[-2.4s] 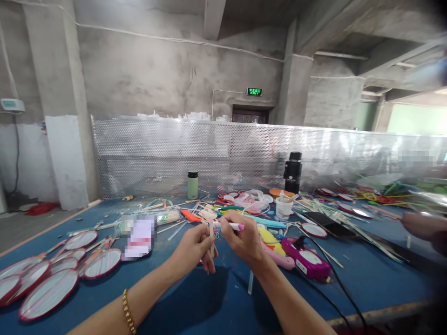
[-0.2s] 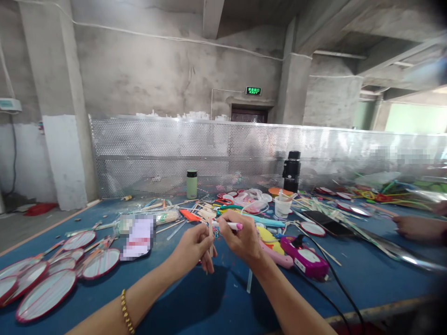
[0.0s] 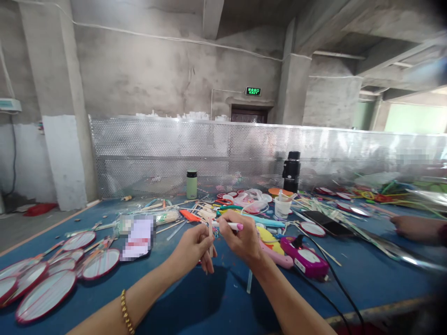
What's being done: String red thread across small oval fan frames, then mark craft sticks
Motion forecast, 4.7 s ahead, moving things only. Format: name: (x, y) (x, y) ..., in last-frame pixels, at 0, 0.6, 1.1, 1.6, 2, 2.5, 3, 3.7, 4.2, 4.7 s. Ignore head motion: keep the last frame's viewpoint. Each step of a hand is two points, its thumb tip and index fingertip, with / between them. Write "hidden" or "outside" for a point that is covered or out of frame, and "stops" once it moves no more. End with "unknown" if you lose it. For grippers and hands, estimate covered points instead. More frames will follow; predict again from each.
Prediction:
pale wooden craft stick: (210, 233) (210, 232) (205, 233) (207, 234) (211, 227) (212, 226) (213, 228) (212, 224) stops
white marker with pink end: (231, 225) (238, 222) (225, 234) (222, 237) stops
blue marker: hidden hidden hidden (239, 239) (239, 239) hidden hidden (249, 202) (241, 220) (237, 223)
left hand: (220, 234)/(213, 245) (219, 234)/(211, 243) (214, 238)/(208, 243) (216, 240)/(210, 247) (220, 233)/(212, 238) (219, 230)/(213, 235) (219, 237)/(215, 242) (221, 228)/(214, 237) stops
right hand: (222, 220)/(222, 232) (227, 213)/(223, 220) (227, 228)/(221, 230) (233, 215)/(229, 216) (239, 218)/(238, 220) (231, 226)/(229, 226) (235, 229)/(231, 223) (234, 194)/(231, 195) (225, 212)/(223, 220) (222, 216)/(220, 224)

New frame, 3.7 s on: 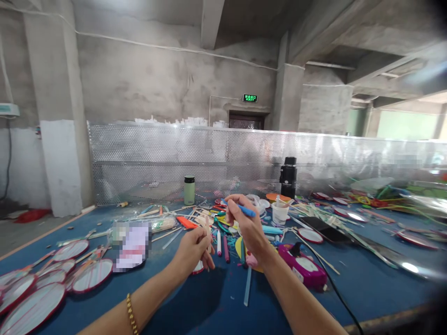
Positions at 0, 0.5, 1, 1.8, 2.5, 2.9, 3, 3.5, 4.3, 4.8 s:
blue marker: (244, 209) (236, 228) (232, 230) (231, 231) stops
right hand: (229, 201)/(226, 202) (221, 219)/(219, 228) (217, 223)/(216, 231) stops

